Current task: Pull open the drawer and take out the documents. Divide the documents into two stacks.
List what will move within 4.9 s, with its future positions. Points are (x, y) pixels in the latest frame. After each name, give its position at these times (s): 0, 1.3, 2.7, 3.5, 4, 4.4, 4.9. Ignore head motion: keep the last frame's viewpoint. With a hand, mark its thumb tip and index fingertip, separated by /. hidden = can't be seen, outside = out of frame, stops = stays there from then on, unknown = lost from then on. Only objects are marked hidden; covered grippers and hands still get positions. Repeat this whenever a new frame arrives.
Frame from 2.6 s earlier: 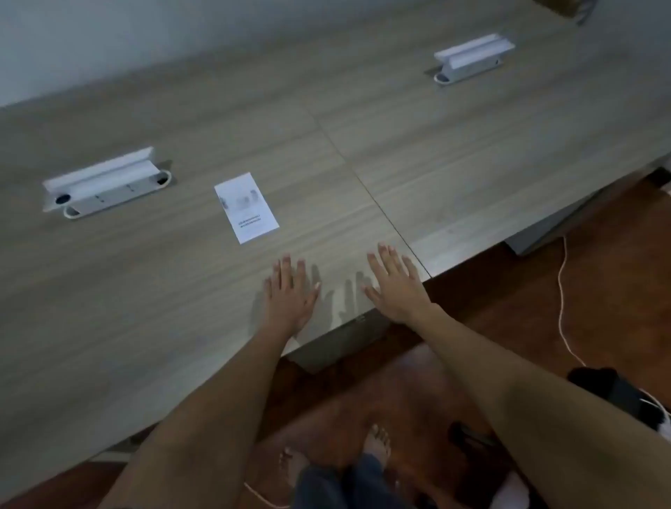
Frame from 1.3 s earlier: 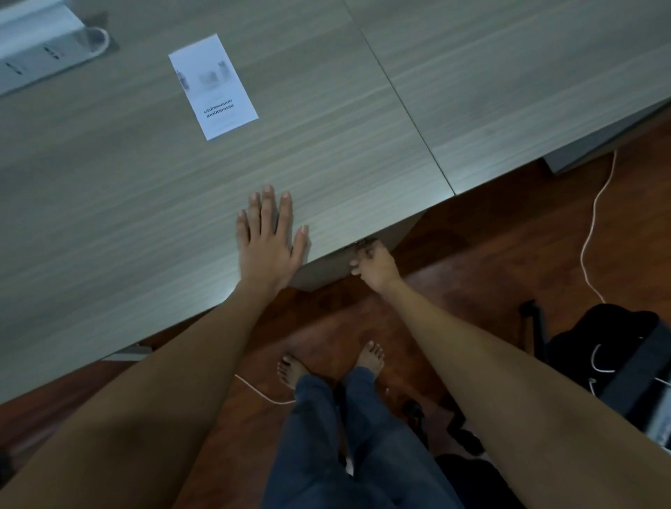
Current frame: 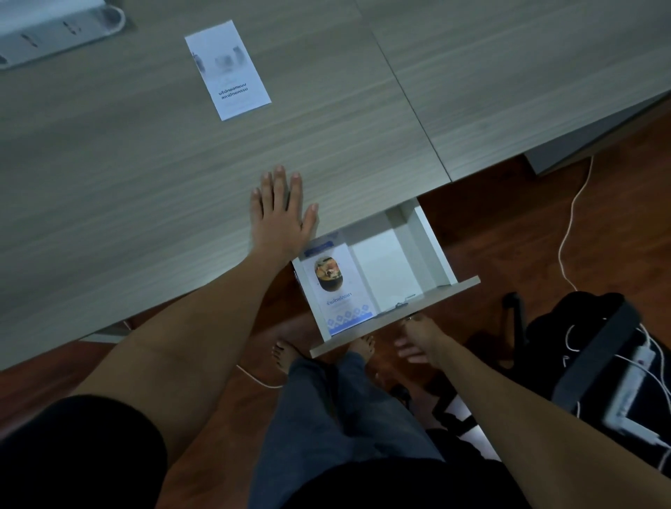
stack of white brochures: (339, 291) (340, 285) (353, 306) (268, 179) (218, 105) (199, 67) (200, 66)
blue patterned food brochures: (338, 288) (338, 282) (353, 300) (269, 172) (218, 96) (203, 55) (206, 51)
left hand: (309, 208)/(290, 181) (328, 281)/(318, 270) (321, 275)/(312, 281) (204, 138)/(258, 136) (154, 47)/(208, 65) (146, 21)/(191, 40) (153, 26)/(191, 38)
right hand: (400, 315)/(400, 324) (349, 268)/(359, 263) (355, 285)/(349, 296) (263, 135)/(272, 131) (200, 44)/(218, 38) (181, 2)/(203, 1) (183, 0)/outside

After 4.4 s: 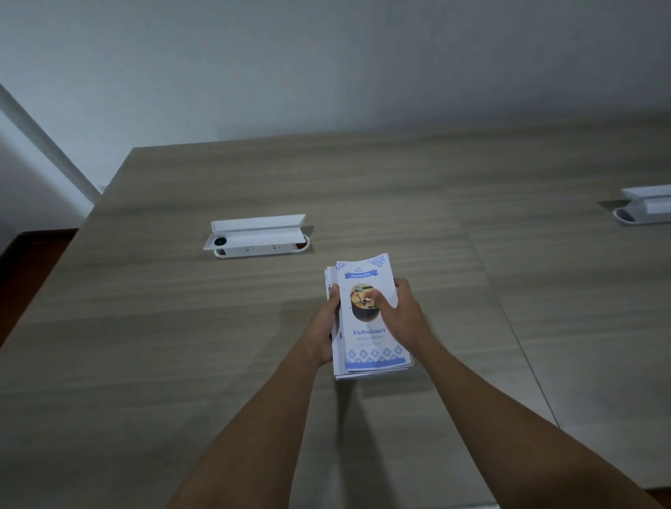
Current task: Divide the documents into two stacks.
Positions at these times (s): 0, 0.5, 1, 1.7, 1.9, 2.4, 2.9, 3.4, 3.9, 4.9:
stack of white brochures: (365, 320) (362, 311) (338, 314) (317, 305) (319, 308) (326, 312) (327, 314) (328, 316) (329, 316) (347, 314)
blue patterned food brochures: (371, 313) (368, 291) (372, 279) (368, 270) (364, 270) (362, 275) (360, 280) (361, 280) (353, 275) (361, 260)
left hand: (341, 287)/(363, 296) (340, 280)/(360, 289) (330, 283)/(344, 292) (298, 281)/(313, 289) (301, 284)/(315, 291) (307, 288)/(321, 295) (307, 291)/(321, 299) (310, 293)/(324, 301) (310, 291)/(322, 299) (321, 285)/(347, 294)
right hand: (374, 289)/(385, 283) (371, 279)/(383, 273) (379, 275)/(388, 272) (379, 274)/(388, 269) (375, 273)/(383, 270) (373, 284)/(382, 278) (373, 288)/(383, 284) (375, 287)/(385, 281) (371, 275)/(379, 273) (356, 293)/(364, 277)

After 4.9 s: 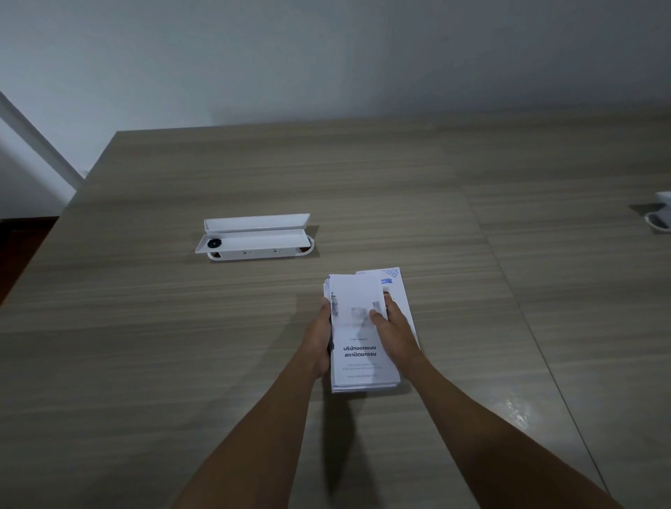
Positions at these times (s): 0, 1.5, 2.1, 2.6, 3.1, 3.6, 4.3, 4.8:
stack of white brochures: (360, 333) (355, 342) (358, 340) (364, 347) (361, 347) (334, 345) (322, 334) (330, 330)
small batch of white brochures: hidden (373, 339) (369, 338) (374, 344) (368, 344) (373, 341) (393, 309) (392, 308)
left hand: (330, 299)/(359, 309) (320, 312)/(330, 322) (336, 313)/(344, 321) (343, 317)/(354, 326) (336, 316)/(350, 325) (325, 309)/(332, 322) (301, 306)/(310, 313) (310, 305)/(320, 307)
right hand: (371, 310)/(379, 290) (385, 318)/(388, 309) (372, 319)/(372, 306) (373, 323)/(377, 299) (369, 322)/(384, 295) (374, 322)/(388, 302) (392, 297)/(402, 279) (390, 297)/(399, 281)

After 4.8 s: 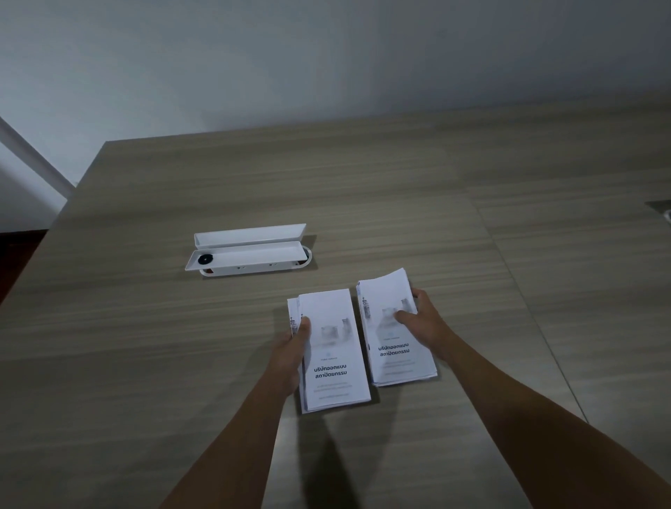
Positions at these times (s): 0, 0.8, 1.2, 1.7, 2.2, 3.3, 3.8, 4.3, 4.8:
stack of white brochures: (330, 351) (332, 355) (335, 359) (359, 363) (369, 366) (330, 345) (323, 351) (327, 347) (365, 362)
small batch of white brochures: hidden hidden hidden hidden (375, 362) (394, 337) (392, 332) (391, 334) (388, 317)
left hand: (309, 325)/(320, 325) (310, 328)/(323, 332) (314, 331)/(327, 334) (329, 320)/(360, 331) (341, 329)/(358, 333) (310, 313)/(319, 316) (303, 319)/(312, 324) (306, 316)/(315, 321) (341, 324)/(349, 332)
right hand: (394, 313)/(403, 296) (387, 327)/(405, 308) (392, 315)/(408, 291) (364, 335)/(368, 325) (375, 339)/(389, 320) (393, 318)/(404, 310) (393, 311)/(405, 304) (394, 316)/(415, 305) (395, 323)/(391, 325)

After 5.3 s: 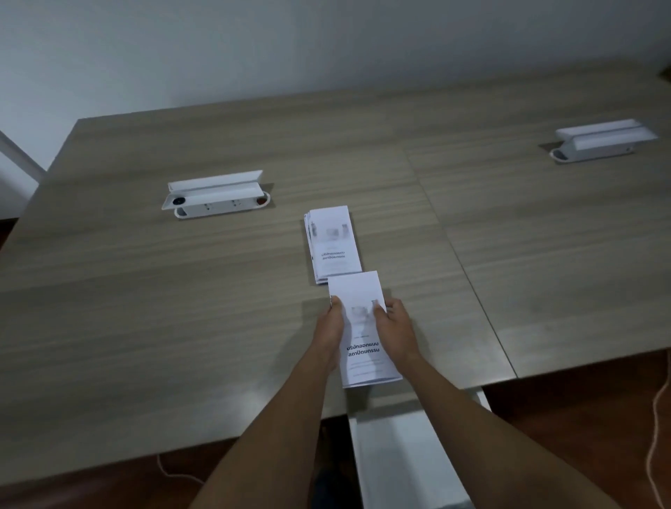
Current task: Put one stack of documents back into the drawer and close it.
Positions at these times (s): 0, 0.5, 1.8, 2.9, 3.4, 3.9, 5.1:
white desk drawer with wood front: (411, 460) (411, 460) (411, 460) (411, 460) (411, 460) (441, 472) (397, 420)
stack of white brochures: (363, 329) (407, 453) (396, 471) (390, 472) (395, 483) (395, 483) hidden
left hand: (335, 297)/(354, 304) (371, 411)/(390, 417) (359, 449)/(351, 416) (360, 456)/(353, 415) (354, 411)/(352, 387) (345, 387)/(324, 351) (344, 386)/(324, 349)
right hand: (376, 303)/(376, 309) (418, 424)/(418, 436) (396, 440)/(399, 445) (378, 473)/(402, 426) (397, 492)/(389, 449) (430, 506)/(382, 471) (393, 419)/(383, 355)

